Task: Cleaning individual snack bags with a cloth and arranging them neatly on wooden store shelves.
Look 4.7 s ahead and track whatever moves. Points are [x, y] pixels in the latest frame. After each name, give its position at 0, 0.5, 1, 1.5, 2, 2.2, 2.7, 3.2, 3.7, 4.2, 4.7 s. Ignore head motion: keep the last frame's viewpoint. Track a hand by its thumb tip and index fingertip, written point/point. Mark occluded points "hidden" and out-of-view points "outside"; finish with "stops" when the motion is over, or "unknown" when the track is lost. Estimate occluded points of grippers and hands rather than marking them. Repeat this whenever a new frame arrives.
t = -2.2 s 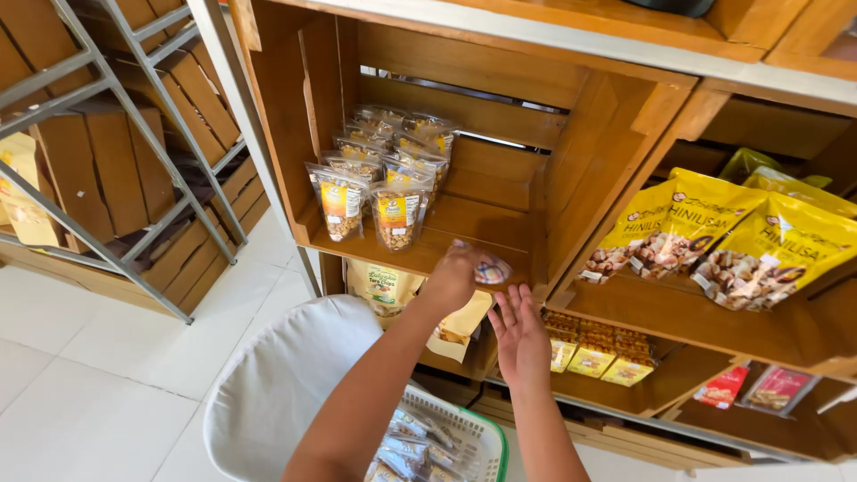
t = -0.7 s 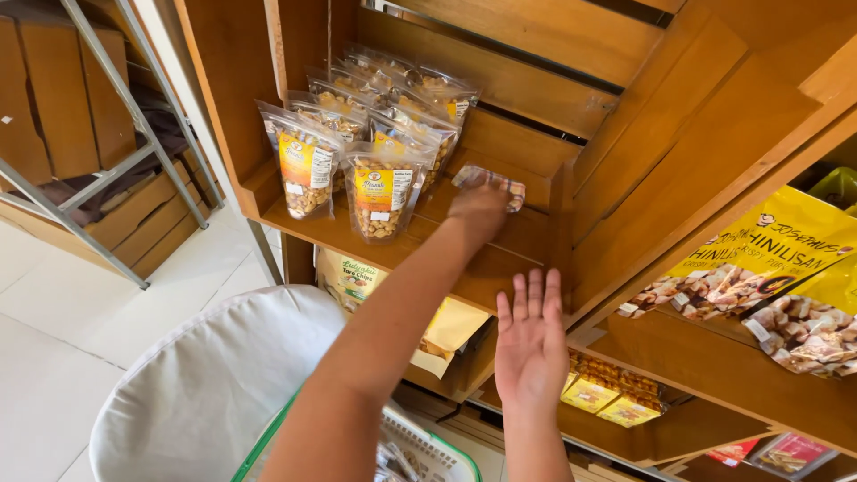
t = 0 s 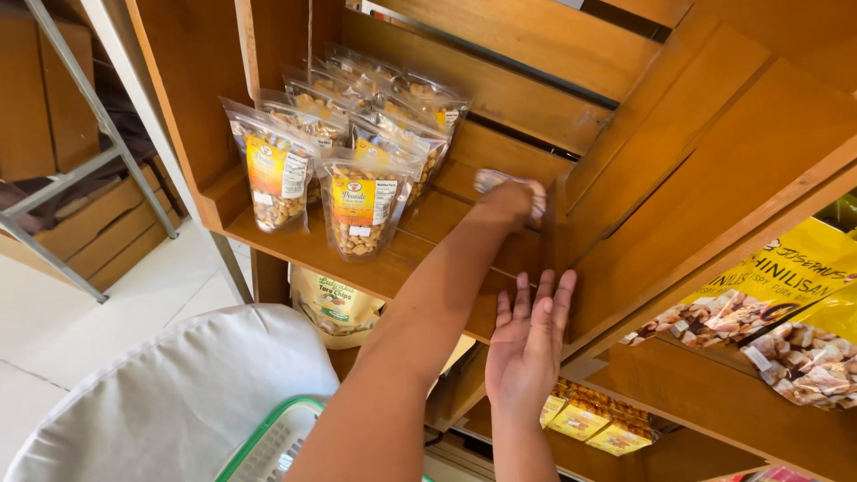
plaid cloth: [516, 189] [560, 200] [577, 183] [573, 171] [568, 236] [536, 176] [542, 91] [559, 32] [507, 142] [475, 184] [404, 268]
left hand: [541, 182]/[549, 179] [553, 202]/[555, 195] [575, 207]/[587, 175] [565, 198]/[573, 169] [534, 242]/[561, 217] [520, 185]/[533, 163] [527, 117]/[543, 84] [547, 24]/[551, 16] [528, 165]/[534, 158] [480, 223]/[496, 220] [373, 318]/[410, 292]
right hand: [549, 307]/[569, 272] [546, 305]/[556, 269] [613, 350]/[596, 282] [630, 330]/[589, 276] [608, 324]/[577, 303] [585, 309]/[557, 270] [537, 296]/[547, 254] [528, 291]/[540, 254] [520, 286]/[514, 258] [513, 352]/[500, 328] [447, 417]/[442, 384]

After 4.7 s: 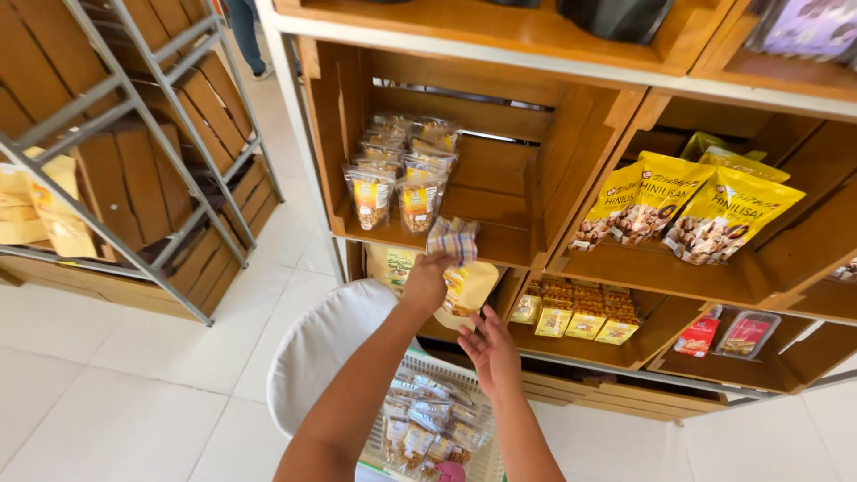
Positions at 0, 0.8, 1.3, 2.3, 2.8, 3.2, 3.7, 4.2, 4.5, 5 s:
plaid cloth: [453, 240] [468, 457] [454, 476] [437, 481] [472, 467] [468, 473] stops
pink cloth: [450, 471] [450, 471] [450, 471] [450, 471] [500, 436] [489, 437] [483, 441] [446, 438] [452, 443] [451, 450]
clear bag of nuts: hidden hidden hidden [474, 419] [474, 419] [474, 419] [474, 419] [482, 421] [485, 415] [513, 438]
left hand: [440, 273]/[457, 255] outside [442, 473]/[441, 462] [429, 478]/[418, 463] [467, 476]/[459, 461] [484, 444]/[483, 433] [493, 459]/[479, 435] [453, 447]/[435, 433] [447, 441]/[449, 437] [453, 450]/[444, 424]
right hand: [492, 321]/[485, 308] [473, 445]/[464, 441] [463, 469]/[464, 445] [457, 472]/[455, 481] [508, 446]/[511, 441] [496, 456]/[513, 428] [486, 458]/[482, 454] [488, 424]/[500, 408] [491, 419]/[496, 417] [546, 439]/[543, 436]

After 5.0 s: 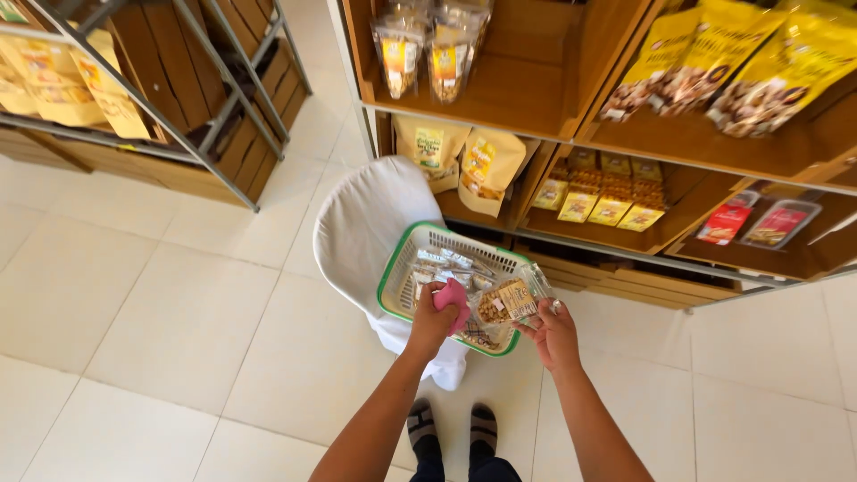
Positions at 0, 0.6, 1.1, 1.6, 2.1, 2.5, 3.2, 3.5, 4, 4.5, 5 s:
pink cloth: [453, 303] [458, 347] [501, 355] [583, 315] [627, 319] [645, 333] [562, 346] [517, 325] [517, 351] [504, 357] [477, 356]
clear bag of nuts: [513, 299] [523, 320] [544, 344] [593, 343] [608, 350] [595, 373] [562, 356] [523, 341] [508, 309] [505, 291] [492, 296]
left hand: [456, 307]/[449, 287] [442, 322]/[458, 313] [490, 378]/[504, 341] [576, 344]/[570, 303] [607, 343]/[623, 317] [621, 354]/[653, 336] [545, 362]/[574, 354] [503, 353]/[532, 329] [497, 378]/[528, 366] [486, 405]/[519, 397] [472, 388]/[494, 379]
right hand: [545, 302]/[543, 300] [547, 311]/[529, 291] [573, 319]/[516, 318] [602, 341]/[563, 324] [606, 360]/[574, 337] [595, 361]/[562, 332] [598, 329]/[542, 337] [555, 315]/[506, 320] [555, 298]/[489, 299] [517, 286]/[479, 298] [512, 279]/[482, 283]

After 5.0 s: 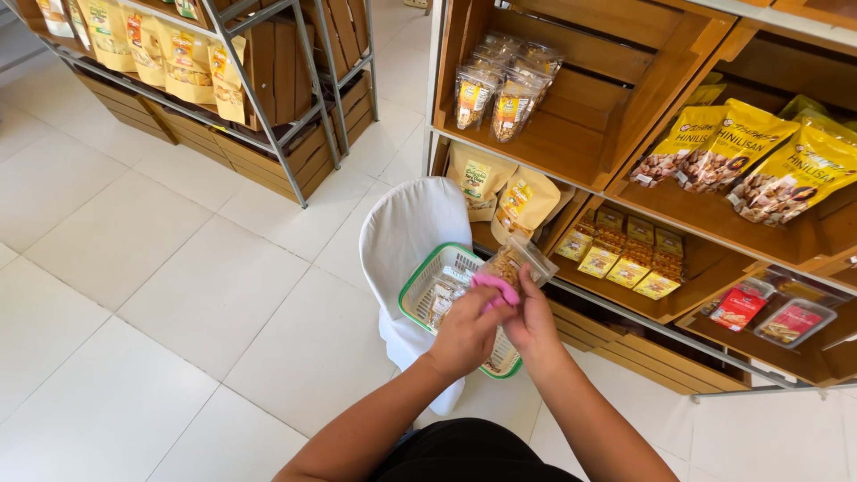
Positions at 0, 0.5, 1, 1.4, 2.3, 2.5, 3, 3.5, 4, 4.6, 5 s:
pink cloth: [497, 291] [496, 290] [498, 259] [486, 263] [512, 265] [516, 242] [550, 148] [569, 107] [578, 101] [576, 112] [570, 126]
clear bag of nuts: [513, 272] [524, 275] [502, 290] [485, 268] [551, 185] [578, 163] [594, 109] [593, 94] [601, 82] [602, 91] [598, 92]
left hand: [488, 315]/[506, 305] [476, 303]/[486, 280] [487, 275]/[500, 255] [476, 283]/[492, 264] [505, 255]/[517, 247] [510, 237]/[520, 226] [556, 153]/[556, 133] [569, 109]/[576, 100] [582, 102]/[581, 95] [581, 115]/[578, 108] [575, 122]/[575, 114]
right hand: [531, 266]/[506, 267] [541, 278]/[518, 276] [523, 286]/[491, 293] [520, 287]/[490, 292] [543, 242]/[554, 228] [553, 226]/[560, 214] [572, 150]/[580, 147] [589, 110]/[609, 104] [598, 111]/[620, 99] [585, 119]/[594, 118] [596, 121]/[602, 109]

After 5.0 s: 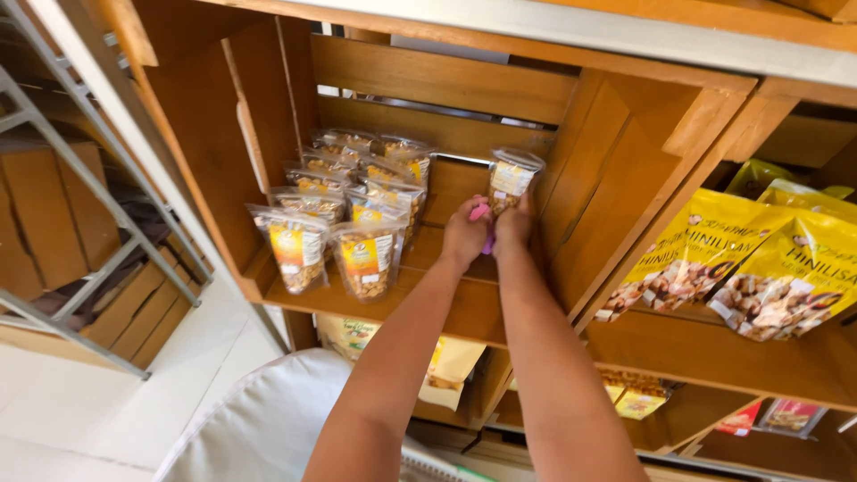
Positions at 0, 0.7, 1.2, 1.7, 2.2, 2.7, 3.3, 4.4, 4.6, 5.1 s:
pink cloth: [482, 221] [407, 424] outside outside outside outside outside outside outside outside
clear bag of nuts: [512, 179] [515, 162] stops
left hand: [487, 215]/[485, 203] [401, 420]/[406, 401] outside outside outside outside outside outside outside outside
right hand: [513, 205]/[517, 187] [441, 412]/[438, 389] outside outside outside outside outside outside outside outside

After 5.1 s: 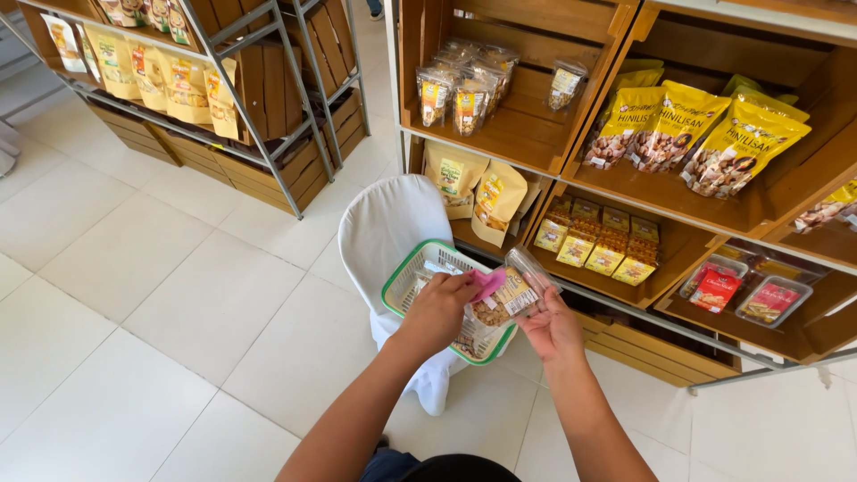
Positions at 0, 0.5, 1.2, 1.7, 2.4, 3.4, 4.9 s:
pink cloth: [487, 283] [458, 297] [418, 267] [413, 261] [443, 237] [424, 246] [502, 145]
clear bag of nuts: [510, 292] [498, 258] [466, 237] [463, 250] [452, 225] [441, 228] [538, 131]
left hand: [455, 309]/[477, 290] [435, 313]/[458, 309] [412, 258]/[423, 248] [408, 237]/[430, 243] [420, 264]/[440, 238] [390, 260]/[412, 244] [503, 139]/[509, 129]
right hand: [552, 286]/[534, 274] [540, 266]/[528, 252] [509, 242]/[506, 233] [503, 223]/[497, 219] [485, 244]/[446, 238] [458, 243]/[433, 237] [552, 138]/[547, 139]

